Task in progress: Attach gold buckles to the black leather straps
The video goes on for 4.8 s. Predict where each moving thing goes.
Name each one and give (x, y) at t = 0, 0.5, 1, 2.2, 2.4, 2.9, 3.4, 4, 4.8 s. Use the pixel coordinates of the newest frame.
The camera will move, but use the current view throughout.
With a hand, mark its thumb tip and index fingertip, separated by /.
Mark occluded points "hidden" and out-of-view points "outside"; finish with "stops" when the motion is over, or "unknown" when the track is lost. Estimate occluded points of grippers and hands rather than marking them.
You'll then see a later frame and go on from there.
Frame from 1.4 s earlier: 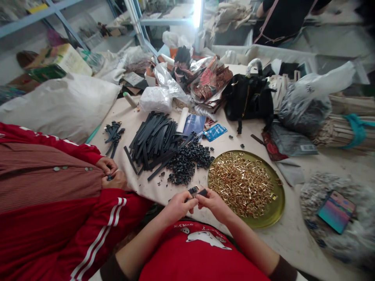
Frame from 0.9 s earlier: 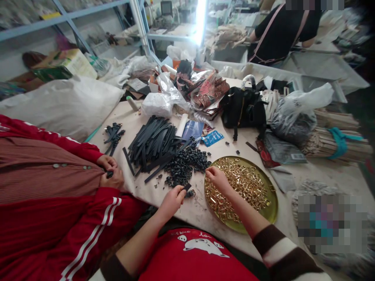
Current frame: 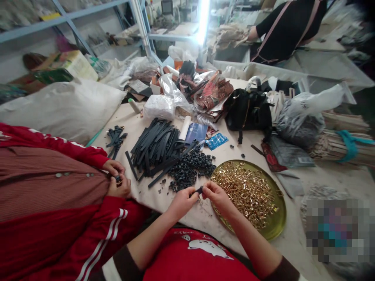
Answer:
black leather strap with gold buckle: (198, 191) (220, 221) (230, 228) (211, 218) (217, 241) (245, 274) (227, 251) (182, 206) (186, 207)
small black keeper loop: (202, 189) (222, 219) hidden hidden hidden hidden hidden hidden hidden
left hand: (198, 194)/(199, 200) (223, 227)/(223, 232) (225, 231)/(219, 221) (214, 223)/(213, 219) (221, 244)/(223, 240) (247, 279)/(249, 280) (240, 272)/outside (171, 173)/(171, 171) (194, 179)/(192, 180)
right hand: (203, 188)/(205, 192) (224, 225)/(223, 222) (238, 222)/(227, 227) (213, 214)/(214, 217) (220, 237)/(218, 238) (251, 266)/(245, 263) (231, 256)/(223, 248) (193, 197)/(192, 193) (203, 198)/(197, 200)

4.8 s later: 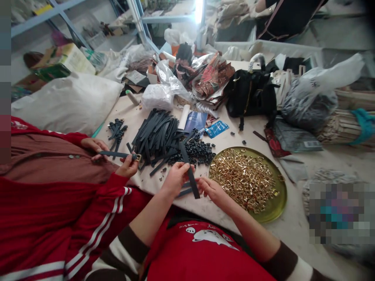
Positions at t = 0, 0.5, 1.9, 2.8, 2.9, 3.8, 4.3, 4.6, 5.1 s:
black leather strap: (190, 172) (213, 205) (181, 182) (218, 221) (222, 227) (218, 210) (204, 179) (197, 176) (210, 183)
small black keeper loop: hidden hidden (205, 161) (230, 219) (234, 224) (220, 210) hidden hidden hidden
left hand: (190, 165)/(188, 166) (210, 206)/(208, 203) (185, 178)/(186, 174) (213, 228)/(211, 235) (216, 235)/(214, 243) (217, 212)/(216, 221) (200, 183)/(198, 175) (194, 178)/(196, 181) (211, 188)/(210, 193)
right hand: (199, 182)/(194, 185) (241, 219)/(238, 223) (205, 164)/(205, 164) (231, 218)/(225, 219) (235, 225)/(228, 224) (226, 207)/(215, 204) (202, 181)/(199, 193) (219, 169)/(219, 171) (222, 189)/(219, 191)

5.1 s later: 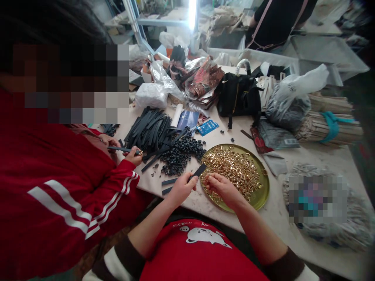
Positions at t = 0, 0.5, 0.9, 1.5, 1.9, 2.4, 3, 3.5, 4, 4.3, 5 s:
black leather strap: (197, 173) (222, 201) (219, 201) (199, 187) (193, 174) (200, 179) (215, 209) (217, 215) (200, 207) (192, 192) (175, 169)
gold buckle: (206, 179) (224, 211) (226, 208) (205, 195) (197, 181) (211, 176) (211, 211) (212, 219) (194, 207) (186, 192) hidden
left hand: (198, 178)/(197, 183) (220, 204)/(216, 211) (225, 210)/(221, 208) (203, 192)/(201, 192) (196, 180)/(193, 183) (197, 183)/(196, 185) (214, 218)/(213, 217) (215, 222)/(213, 226) (194, 210)/(192, 216) (188, 194)/(183, 200) (173, 170)/(175, 174)
right hand: (207, 178)/(205, 181) (223, 214)/(221, 212) (231, 207)/(223, 208) (205, 193)/(201, 194) (196, 181)/(196, 179) (213, 175)/(212, 176) (216, 212)/(214, 208) (218, 218)/(217, 221) (197, 210)/(199, 210) (187, 196)/(189, 197) (192, 155)/(192, 155)

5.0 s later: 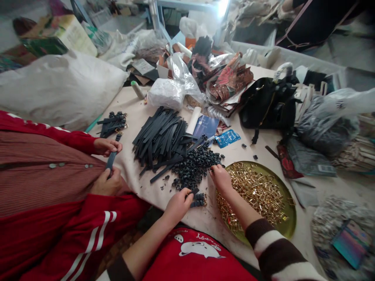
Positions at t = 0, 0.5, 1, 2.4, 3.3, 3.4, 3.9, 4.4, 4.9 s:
black leather strap: (193, 193) (219, 215) (252, 252) (213, 228) (220, 247) (225, 257) outside outside outside
small black keeper loop: (211, 169) (226, 213) (264, 249) hidden hidden hidden hidden hidden hidden
left hand: (191, 195)/(192, 198) (221, 217)/(219, 218) (257, 261)/(253, 258) (213, 227)/(210, 223) (225, 255)/(221, 245) (230, 267)/(226, 254) outside outside outside
right hand: (211, 172)/(210, 172) (228, 220)/(227, 215) (272, 254)/(266, 247) (222, 230)/(218, 230) (225, 246)/(225, 242) (228, 255)/(228, 252) outside (258, 279)/(257, 274) outside

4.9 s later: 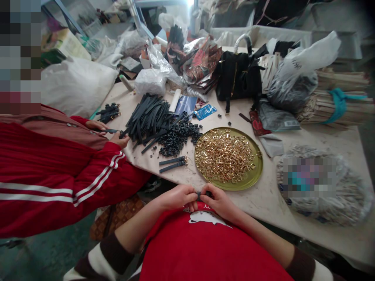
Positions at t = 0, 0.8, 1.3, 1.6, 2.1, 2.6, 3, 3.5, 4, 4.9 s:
black leather strap: (199, 196) (208, 195) (201, 198) (195, 194) (186, 187) (176, 177) (173, 176) (182, 190) (191, 194) (177, 168)
left hand: (199, 197)/(198, 203) (211, 201)/(215, 204) (202, 202)/(199, 210) (193, 195)/(190, 204) (181, 184)/(179, 192) (171, 174)/(169, 181) (169, 173)/(167, 180) (179, 190)/(177, 197) (190, 198)/(188, 202) (173, 165)/(173, 171)
right hand: (202, 196)/(203, 197) (214, 194)/(213, 194) (206, 198)/(203, 197) (198, 194)/(196, 193) (189, 185)/(187, 185) (177, 175)/(175, 173) (174, 171)/(172, 170) (184, 184)/(181, 183) (192, 190)/(189, 187) (175, 161)/(173, 162)

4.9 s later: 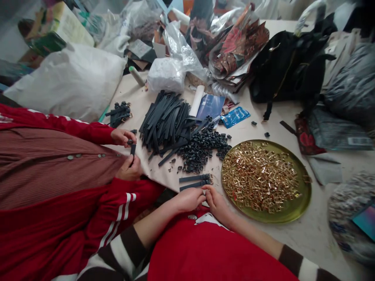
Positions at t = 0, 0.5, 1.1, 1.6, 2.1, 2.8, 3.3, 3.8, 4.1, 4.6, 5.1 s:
black leather strap: (204, 194) (201, 192) (198, 182) (195, 190) (195, 190) (195, 190) (195, 190) (195, 190) hidden hidden hidden
black leather strap: hidden hidden hidden (159, 154) (205, 188) (237, 216) (254, 219) (224, 200) (210, 179) (198, 172) (216, 185)
gold buckle: hidden hidden hidden hidden hidden hidden hidden hidden hidden (238, 154) (238, 180)
small black keeper loop: hidden hidden hidden hidden (220, 154) (245, 210) (261, 216) (224, 200) hidden hidden hidden
left hand: (205, 198)/(203, 202) (199, 194)/(199, 202) (196, 179)/(196, 180) (177, 144)/(178, 145) (204, 192)/(210, 188) (237, 222)/(237, 220) (251, 223)/(245, 229) (220, 207)/(222, 202) (205, 181)/(207, 180) (197, 177)/(197, 184) (218, 192)/(216, 198)
right hand: (207, 192)/(202, 190) (204, 188)/(199, 186) (200, 181)/(200, 176) (207, 182)/(206, 173) (221, 160)/(220, 161) (248, 216)/(243, 204) (267, 219)/(261, 211) (227, 203)/(223, 196) (209, 182)/(208, 182) (239, 154)/(240, 154) (242, 177)/(239, 180)

